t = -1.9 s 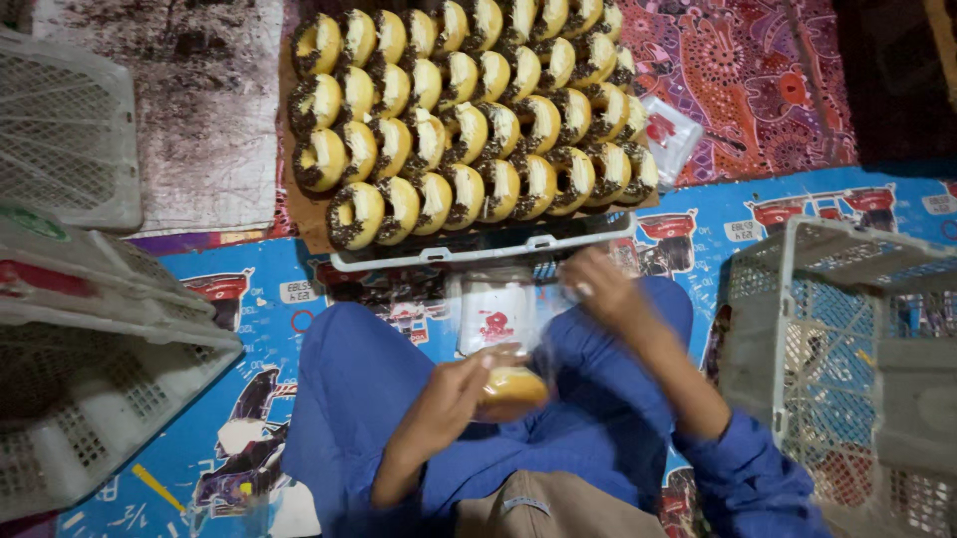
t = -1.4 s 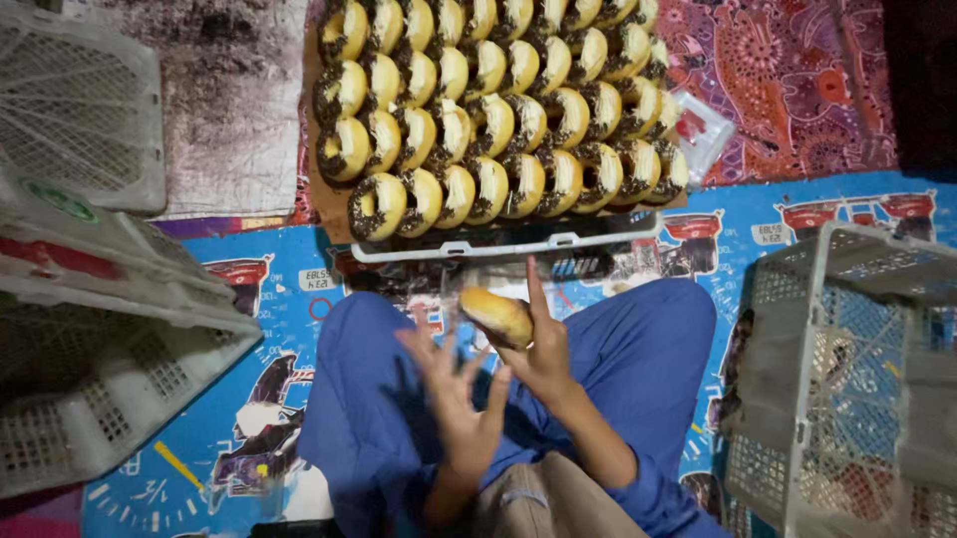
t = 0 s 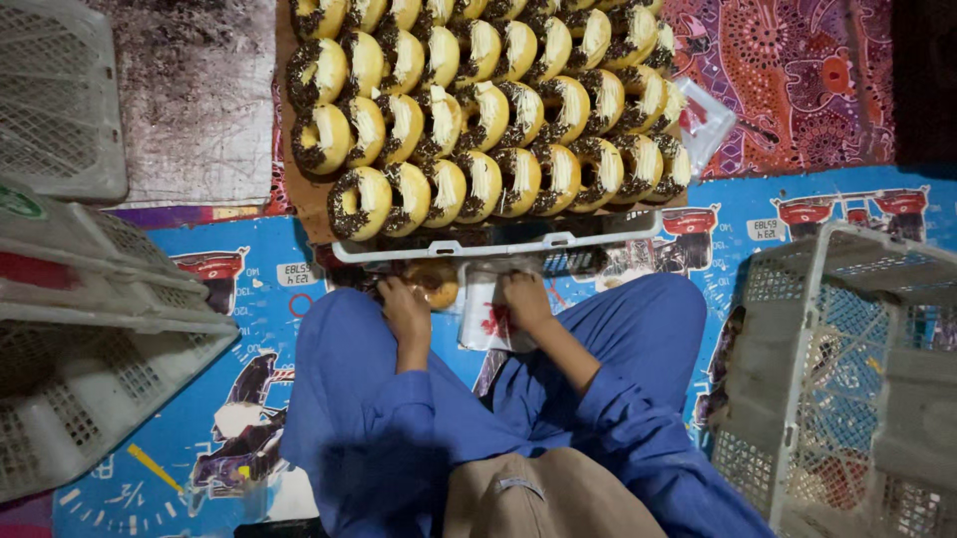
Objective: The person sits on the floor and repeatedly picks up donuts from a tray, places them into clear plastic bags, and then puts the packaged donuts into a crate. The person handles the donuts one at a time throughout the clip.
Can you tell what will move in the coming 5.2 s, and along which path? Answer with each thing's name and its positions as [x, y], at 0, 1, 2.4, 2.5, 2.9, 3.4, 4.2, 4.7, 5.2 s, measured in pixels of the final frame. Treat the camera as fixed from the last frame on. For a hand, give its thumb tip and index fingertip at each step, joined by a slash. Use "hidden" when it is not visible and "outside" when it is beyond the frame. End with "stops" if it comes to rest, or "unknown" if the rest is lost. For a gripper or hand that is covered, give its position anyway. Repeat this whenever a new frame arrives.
bagged donut: [432, 285] [430, 311] stops
chocolate and cream donut: [360, 202] [360, 202] [485, 333] [497, 328] [506, 320] [546, 411] [540, 419] [455, 343] [451, 382]
clear plastic bag with red logo: [495, 314] [542, 281] [450, 313] [475, 313] [501, 312] [543, 407] [537, 417] [452, 340] [452, 385]
left hand: [420, 287]/[402, 283] [541, 349]/[533, 302] [428, 320]/[446, 261] [467, 329]/[491, 263] [471, 314]/[491, 290] [529, 371]/[529, 378] [517, 395]/[515, 395] [458, 371]/[437, 337] [411, 333]/[419, 344]
right hand: [506, 290]/[505, 281] [521, 307]/[523, 256] [505, 378]/[553, 298] [512, 366]/[565, 292] [530, 386]/[527, 384] [546, 389]/[534, 367] [540, 409]/[524, 386] [524, 399]/[531, 326] [469, 320]/[458, 327]

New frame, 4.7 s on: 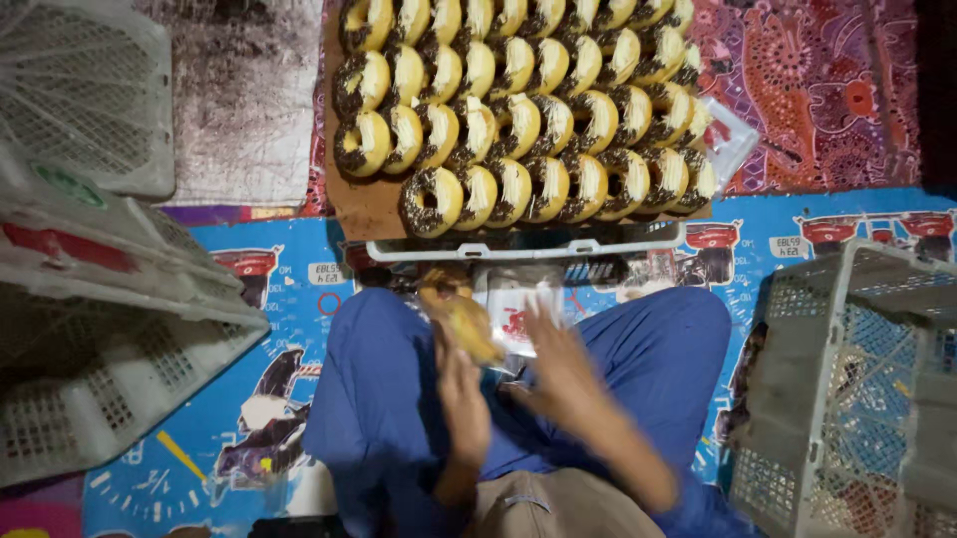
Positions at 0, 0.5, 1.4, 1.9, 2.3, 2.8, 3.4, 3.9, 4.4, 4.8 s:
chocolate and cream donut: [468, 327] [462, 367] [435, 291] [439, 283] stops
chocolate and cream donut: [431, 202] [431, 202] [431, 202] [431, 202] [431, 202] [430, 189] [434, 303] [441, 300] [560, 408] [570, 378]
clear plastic bag with red logo: [465, 324] [462, 370] [435, 290] [439, 283] stops
clear plastic bag with red logo: hidden hidden [510, 319] [512, 312] [565, 291] [325, 295] [388, 291] [428, 295] [559, 407] [561, 376]
left hand: [469, 353]/[450, 320] [426, 315]/[432, 327] [416, 292]/[409, 283] [479, 292]/[450, 263] [583, 362]/[592, 334] [288, 296]/[308, 280] [351, 307]/[363, 256] [435, 319]/[450, 249] [533, 368]/[525, 351] [547, 415]/[537, 410]
right hand: [532, 389]/[542, 317] [482, 307]/[471, 314] [523, 296]/[523, 287] [523, 302]/[522, 289] [550, 315]/[548, 273] [437, 235]/[453, 151] [431, 340]/[455, 279] [494, 339]/[493, 301] [572, 368]/[560, 333] [565, 426]/[557, 412]

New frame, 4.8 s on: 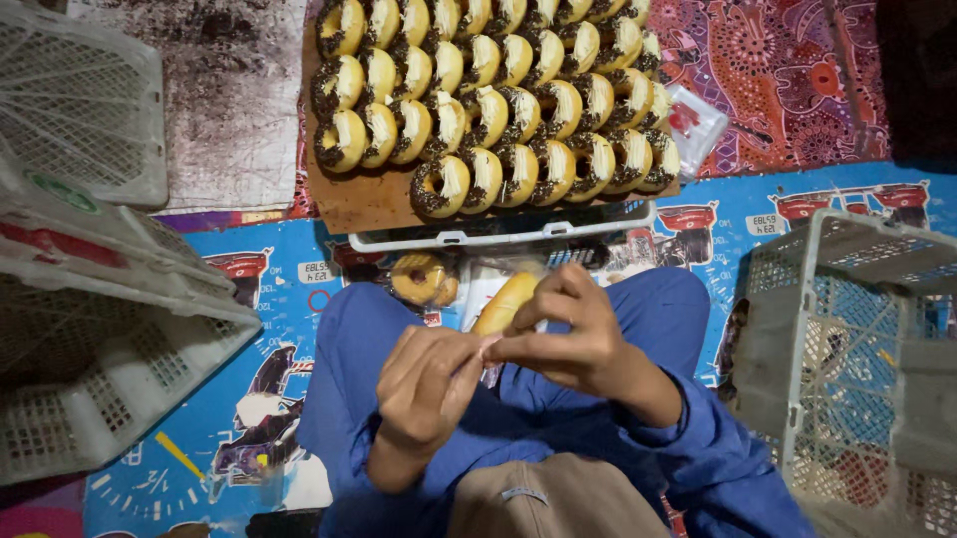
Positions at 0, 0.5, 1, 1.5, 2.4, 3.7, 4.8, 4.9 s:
chocolate and cream donut: [504, 306] [448, 359] [370, 330] [412, 275] stops
chocolate and cream donut: [441, 185] [441, 185] [441, 185] [441, 185] [441, 185] [433, 183] [421, 279] [452, 292]
clear plastic bag with red logo: [501, 311] [447, 367] [370, 331] [412, 275] stops
clear plastic bag with red logo: hidden hidden [495, 299] [484, 302] [503, 298] [337, 298] [403, 275] [441, 290]
left hand: [490, 347]/[478, 339] [398, 306]/[401, 312] [349, 351]/[345, 358] [418, 294]/[393, 272] [472, 273]/[491, 286] [302, 309]/[321, 288] [413, 288]/[421, 241] [453, 302]/[456, 267]
right hand: [516, 366]/[506, 351] [491, 338]/[481, 304] [405, 340]/[421, 341] [508, 297]/[507, 288] [527, 308]/[519, 302] [445, 229]/[458, 152] [474, 301]/[462, 278] [488, 296]/[488, 280]

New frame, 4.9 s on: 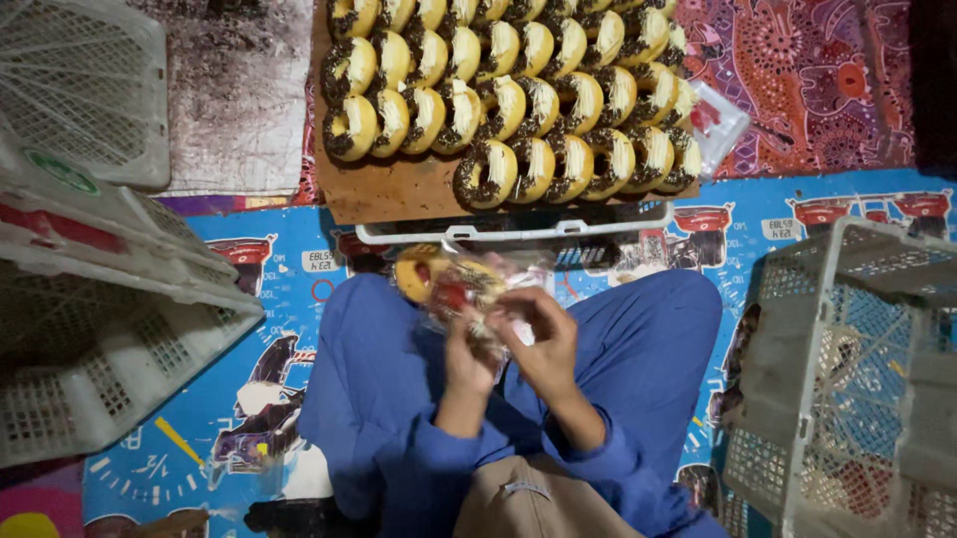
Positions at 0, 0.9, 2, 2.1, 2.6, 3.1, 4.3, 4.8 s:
bagged donut: [455, 287] [455, 287] [455, 287] [448, 287] [415, 287] [577, 402] [773, 313] [697, 302]
chocolate and cream donut: hidden hidden hidden hidden [420, 279] [593, 373] [824, 312] [727, 291]
chocolate and cream donut: [417, 273] [417, 273] [417, 273] [417, 273] [422, 273] [598, 350] [830, 313] [731, 286]
chocolate and cream donut: [468, 297] [500, 329] [414, 328] [422, 288] [422, 274] [600, 332] [851, 317] [757, 278]
clear plastic bag with red logo: hidden hidden hidden hidden [420, 279] [593, 373] [824, 312] [727, 291]
clear plastic bag with red logo: [417, 273] [417, 273] [417, 273] [417, 273] [422, 273] [602, 347] [853, 312] [748, 283]
clear plastic bag with red logo: [461, 299] [505, 335] [413, 326] [421, 286] [426, 269] [610, 325] [876, 315] [770, 276]
gray perforated plastic crate: [855, 381] [855, 381] [855, 381] [855, 381] [855, 381] [855, 381] [850, 395] [845, 398]
left hand: [469, 308]/[473, 271] [487, 374]/[487, 357] [394, 335]/[378, 338] [401, 297]/[379, 293] [426, 251]/[424, 262] [600, 423]/[576, 315] [717, 417]/[733, 420] [714, 410]/[733, 402]
right hand: [508, 307]/[509, 290] [521, 373]/[520, 358] [426, 331]/[444, 336] [431, 298]/[449, 303] [417, 264]/[449, 271] [576, 413]/[601, 341] [769, 320]/[842, 305] [747, 289]/[781, 270]

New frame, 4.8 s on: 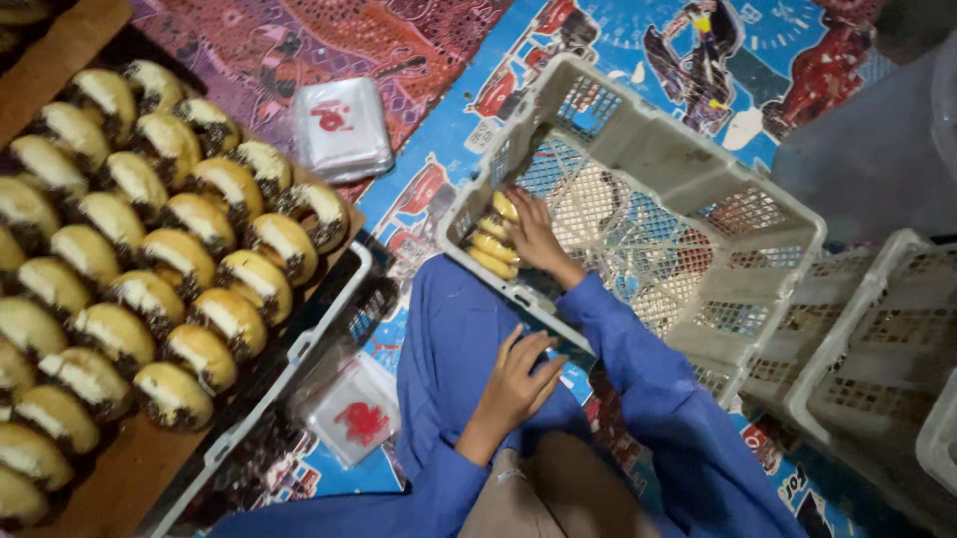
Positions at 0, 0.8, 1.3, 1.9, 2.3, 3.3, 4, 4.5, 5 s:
chocolate and cream donut: [173, 396] [173, 396] [173, 396] [173, 396] [173, 396] [186, 416] outside outside outside
clear plastic bag with red logo: hidden [346, 435] [345, 444] [344, 447] [340, 460] outside outside outside outside
left hand: [559, 373]/[563, 356] [353, 441]/[304, 446] [338, 455]/[303, 457] [348, 444]/[319, 448] [328, 444]/[323, 429] outside outside outside outside
right hand: [507, 224]/[511, 190] [362, 427]/[359, 423] [349, 426]/[339, 412] [345, 442]/[337, 441] [360, 454]/[364, 443] [210, 447]/[114, 405] outside outside outside

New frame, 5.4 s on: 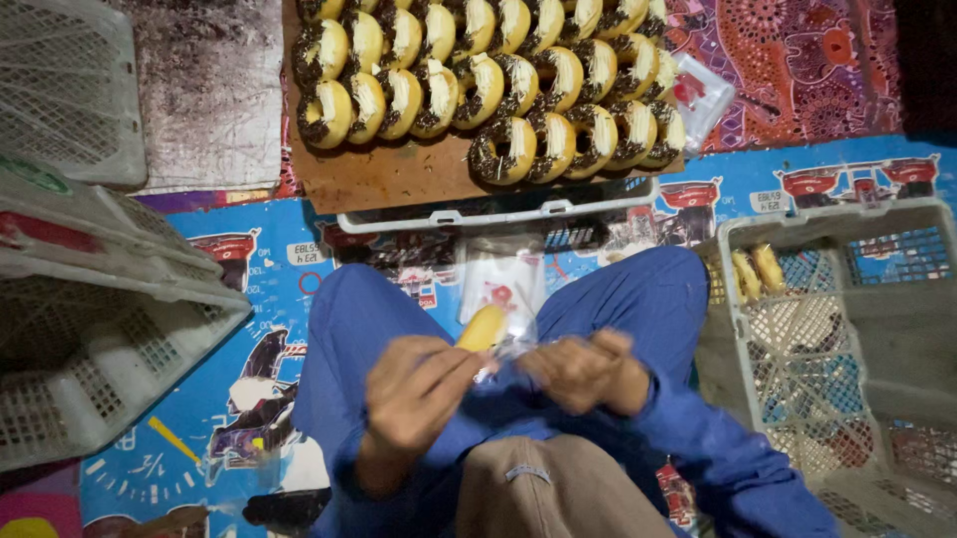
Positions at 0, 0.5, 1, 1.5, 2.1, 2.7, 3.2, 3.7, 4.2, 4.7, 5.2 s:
chocolate and cream donut: [481, 330] [416, 334] [380, 318] [430, 258] stops
chocolate and cream donut: [502, 151] [502, 151] [502, 151] [502, 151] [502, 151] [502, 151] [497, 152] [469, 272] [491, 292] [522, 317] [441, 347]
clear plastic bag with red logo: [487, 335] [414, 336] [379, 318] [429, 258] stops
clear plastic bag with red logo: hidden hidden [501, 290] [492, 295] [504, 292] [498, 265] [404, 270] [456, 263] [487, 287] [520, 324] [441, 350]
left hand: [476, 366]/[473, 353] [365, 297]/[364, 302] [357, 334]/[351, 341] [425, 272]/[424, 259] [488, 294]/[473, 305] [464, 266]/[470, 242] [363, 277]/[387, 262] [423, 268]/[431, 220] [477, 299]/[473, 272] [508, 361]/[502, 350] [421, 342]/[421, 342]
right hand: [539, 330]/[531, 319] [433, 281]/[443, 289] [432, 322]/[452, 317] [507, 272]/[503, 257] [509, 277]/[510, 270] [480, 307]/[467, 259] [487, 187]/[511, 113] [471, 314]/[515, 246] [529, 297]/[548, 263] [549, 328]/[531, 322] [561, 302]/[558, 266]

